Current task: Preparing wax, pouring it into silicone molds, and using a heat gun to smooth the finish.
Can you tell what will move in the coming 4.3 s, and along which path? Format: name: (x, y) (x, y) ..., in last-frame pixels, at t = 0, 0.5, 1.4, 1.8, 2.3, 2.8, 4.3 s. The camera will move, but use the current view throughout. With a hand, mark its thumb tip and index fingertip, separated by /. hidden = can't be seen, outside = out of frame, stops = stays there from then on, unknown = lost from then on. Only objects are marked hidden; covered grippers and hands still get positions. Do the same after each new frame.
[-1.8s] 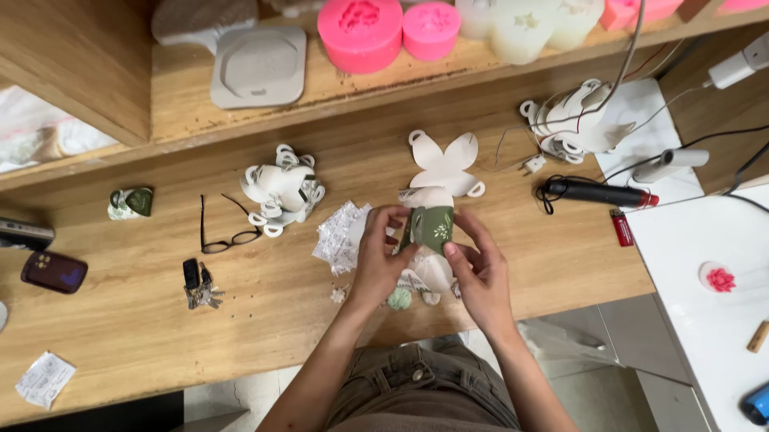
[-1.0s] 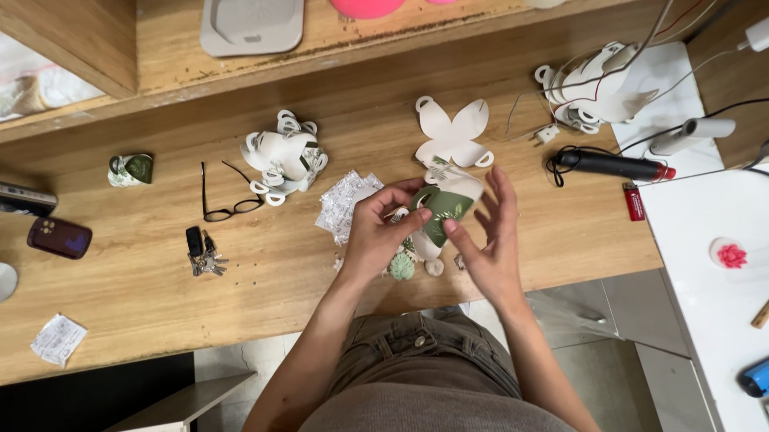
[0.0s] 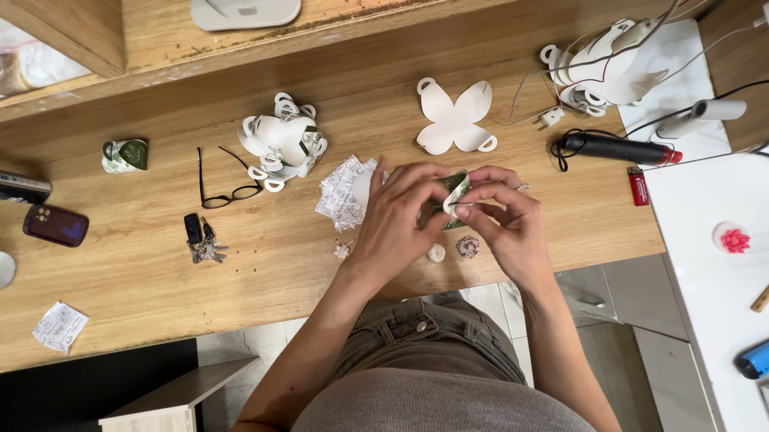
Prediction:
green and white paper gift box: (449, 199) (462, 204) (442, 186) (421, 190) (434, 191) (448, 183) (532, 207)
left hand: (448, 218)/(441, 206) (466, 219)/(467, 196) (452, 197)/(425, 143) (440, 204)/(411, 153) (454, 207)/(417, 154) (450, 215)/(413, 151) (406, 240)/(404, 239)
right hand: (459, 214)/(459, 203) (484, 206)/(489, 193) (465, 201)/(465, 176) (449, 199)/(447, 187) (452, 205)/(448, 192) (461, 209)/(467, 157) (507, 254)/(509, 246)

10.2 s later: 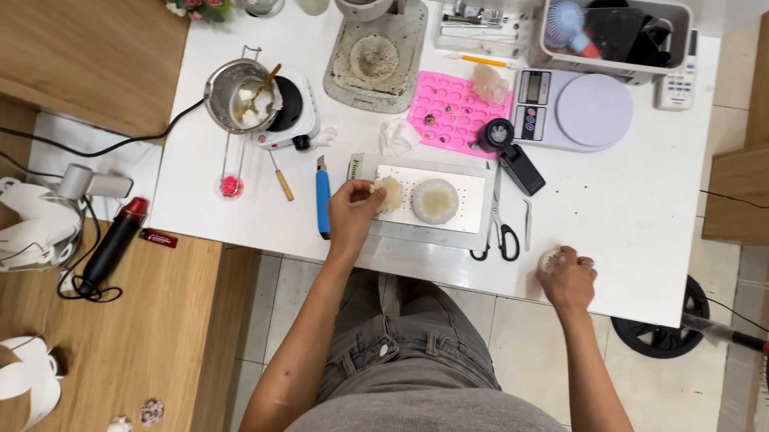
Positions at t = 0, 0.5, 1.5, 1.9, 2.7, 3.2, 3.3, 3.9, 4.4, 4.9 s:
cream wax flower: (388, 194) (243, 207) (560, 270) (612, 259) (570, 277) (570, 277) hidden hidden hidden hidden
round cream silicone flower mold: (552, 262) (354, 196) (365, 226) stops
gold stirring spoon: (260, 91) (260, 91) (260, 91) (260, 91) (260, 91) (260, 91) (261, 114) (275, 94) (292, 92) (294, 86)
small steel melting pot: (243, 96) (243, 96) (243, 96) (243, 96) (243, 96) (184, 136) (184, 142) (247, 127) stops
black hot plate knob: (302, 143) (302, 143) (302, 143) (302, 143) (314, 158) (343, 150) stops
left hand: (382, 190)/(373, 188) (252, 202)/(253, 193) (450, 283)/(462, 236) (286, 199)/(287, 189) (311, 163)/(303, 165) (239, 217)/(231, 204) (235, 213)/(199, 191) (240, 197)/(223, 165) (243, 191)/(235, 157) (244, 192)/(241, 155)
right hand: (538, 274)/(565, 248) (349, 221)/(340, 169) (533, 269)/(568, 249) (588, 266)/(635, 251) (595, 274)/(630, 266) (251, 111)/(250, 76) (264, 115)/(268, 94) (282, 105)/(279, 94) (309, 88)/(309, 86) (302, 75)/(299, 74)

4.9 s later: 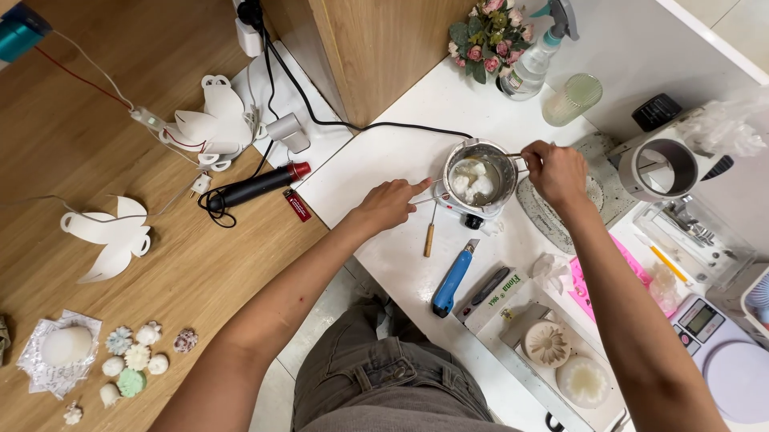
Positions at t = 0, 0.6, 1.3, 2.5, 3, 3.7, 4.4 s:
gold stirring spoon: (507, 156) (494, 161) (482, 159) (488, 159) (482, 156) (478, 156) (506, 157)
right hand: (530, 157)/(526, 154) (502, 151)/(497, 151) (488, 133)/(484, 140) (498, 146)/(492, 149) (491, 147)/(485, 148) (487, 147)/(484, 147) (534, 142)/(524, 149)

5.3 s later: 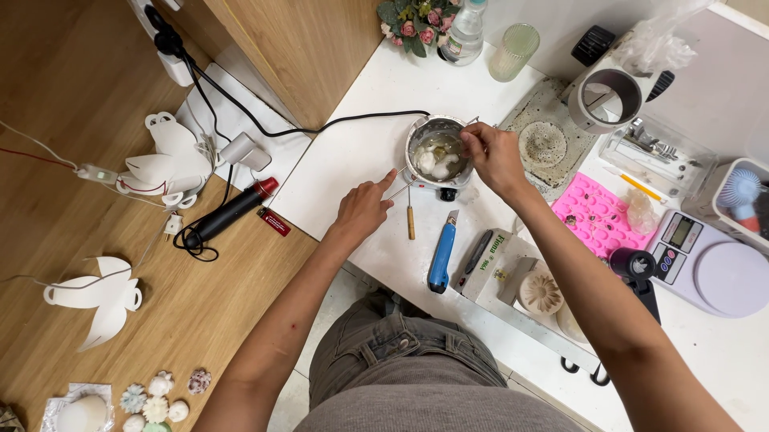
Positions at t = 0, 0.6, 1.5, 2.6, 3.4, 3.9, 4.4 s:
gold stirring spoon: (458, 146) (449, 150) (452, 148) (452, 128) (440, 144) (453, 134) (466, 141)
right hand: (462, 135)/(460, 136) (460, 137)/(458, 137) (455, 130)/(454, 135) (469, 114)/(464, 118) (455, 122)/(450, 130) (463, 129)/(461, 130) (473, 132)/(472, 136)

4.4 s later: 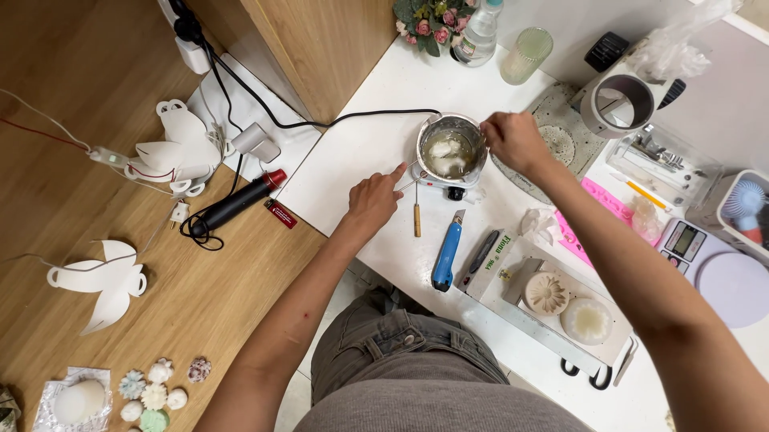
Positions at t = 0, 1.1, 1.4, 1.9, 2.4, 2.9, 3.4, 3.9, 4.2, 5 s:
gold stirring spoon: (476, 134) (466, 159) (472, 152) (475, 160) (492, 136) (465, 182) (448, 181) (450, 180) (452, 184) (460, 183)
small steel melting pot: (452, 149) (452, 149) (452, 149) (452, 149) (452, 149) (425, 131) (421, 129) stops
left hand: (394, 195)/(402, 164) (392, 196)/(400, 164) (395, 196)/(402, 165) (394, 197)/(401, 166) (399, 200)/(393, 163) (401, 177)/(400, 188) (401, 175)/(391, 185) (398, 170)/(389, 182) stops
right hand: (483, 125)/(482, 129) (475, 144)/(473, 147) (482, 141)/(479, 142) (484, 148)/(483, 149) (523, 141)/(516, 138) (480, 206)/(479, 202) (457, 200)/(461, 203) (466, 198)/(467, 200) (470, 202)/(471, 205) (481, 199)/(480, 200)

